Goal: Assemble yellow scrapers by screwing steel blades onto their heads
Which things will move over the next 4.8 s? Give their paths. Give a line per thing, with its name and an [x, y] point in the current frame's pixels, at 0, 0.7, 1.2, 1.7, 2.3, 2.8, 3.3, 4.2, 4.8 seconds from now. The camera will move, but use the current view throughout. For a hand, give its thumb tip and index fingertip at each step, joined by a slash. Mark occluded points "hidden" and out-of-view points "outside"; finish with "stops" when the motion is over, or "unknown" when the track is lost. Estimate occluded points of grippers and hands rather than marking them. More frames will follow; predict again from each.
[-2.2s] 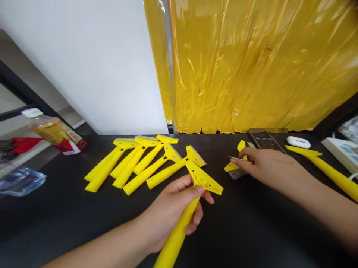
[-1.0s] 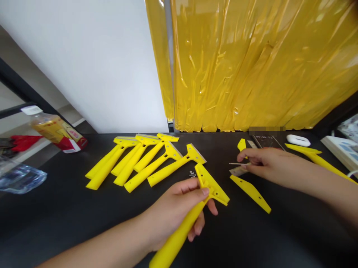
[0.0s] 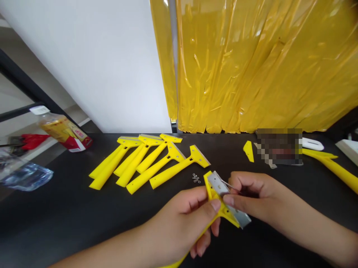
yellow scraper handle: [193, 237] [188, 245] [180, 232] [178, 233] [176, 232] [178, 231] [180, 242] [178, 221] [183, 229]
steel blade: [230, 199] [227, 204] [215, 195] [213, 193] [213, 193] [218, 201] [224, 203] [220, 190] [213, 175]
yellow blade cover plate: [258, 200] [258, 200] [258, 200] [258, 201] [258, 203] [215, 185] [213, 185] [219, 202] [210, 184]
small screwdriver: [230, 187] [228, 193] [259, 177] [256, 177] [252, 177] [241, 177] [239, 184] [251, 199] [247, 183]
left hand: [225, 199]/[221, 215] [227, 197]/[215, 227] [216, 182]/[207, 215] [215, 182]/[206, 214] [213, 182]/[207, 211] [213, 182]/[206, 208] [221, 191]/[211, 204] [203, 207]/[207, 202] [216, 187]/[210, 207]
right hand: [220, 196]/[240, 205] [218, 210]/[237, 213] [244, 184]/[246, 182] unknown

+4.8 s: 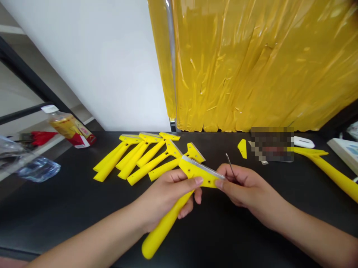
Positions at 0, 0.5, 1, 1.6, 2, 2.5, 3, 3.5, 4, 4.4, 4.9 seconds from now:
yellow scraper handle: [175, 211] [166, 195] [165, 196] [175, 211] [172, 210] [169, 207] [167, 205] stops
steel blade: [204, 167] [182, 150] [183, 152] [195, 164] [192, 162] [190, 160] [185, 156] [183, 155] [186, 157] stops
yellow blade cover plate: [200, 174] [181, 156] [181, 158] [194, 172] [191, 170] [188, 167] [183, 163] [182, 161] [185, 164] stops
small screwdriver: [233, 173] [216, 193] [211, 193] [228, 169] [231, 172] [231, 171] [226, 154] [226, 155] [221, 157] stops
left hand: [205, 176]/[200, 194] [183, 157]/[183, 179] [185, 159]/[183, 179] [195, 171]/[194, 195] [194, 172]/[191, 192] [192, 168]/[191, 186] [187, 164]/[186, 181] [186, 163]/[183, 179] [189, 166]/[186, 183] stops
right hand: [212, 182]/[221, 190] [209, 185]/[194, 176] [205, 187]/[201, 189] [206, 174]/[214, 183] [214, 169]/[219, 189] [213, 171]/[214, 182] [224, 159]/[220, 152] [229, 146]/[225, 151] [220, 149]/[219, 154] stops

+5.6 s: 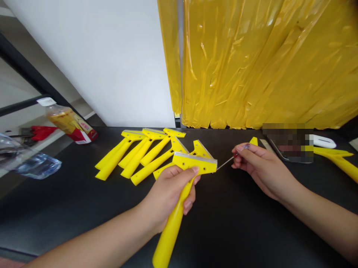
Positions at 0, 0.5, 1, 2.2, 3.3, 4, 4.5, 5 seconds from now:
small screwdriver: [235, 156] [235, 155] [234, 155] [240, 157] [237, 163] [241, 162] stops
right hand: [237, 146]/[234, 153] [236, 148]/[233, 152] [235, 149]/[231, 152] [242, 148]/[238, 154] [236, 154]/[235, 159] [243, 156]/[240, 162] stops

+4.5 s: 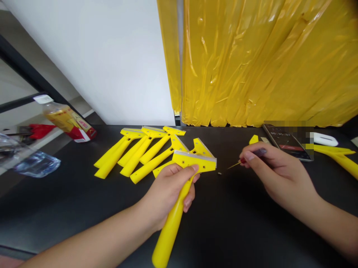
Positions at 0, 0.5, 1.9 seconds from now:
small screwdriver: [242, 161] [241, 162] [252, 160]
right hand: [244, 155]/[240, 159] [242, 154]/[240, 161] [253, 154]/[250, 160]

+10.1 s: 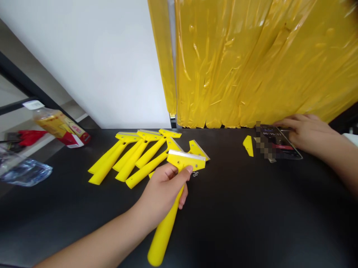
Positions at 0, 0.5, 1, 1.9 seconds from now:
yellow scraper handle: [171, 211] [171, 212] [171, 212] [175, 202]
left hand: [195, 165]/[186, 182] [196, 166]/[188, 183] [196, 166]/[186, 184] [187, 161]/[188, 166]

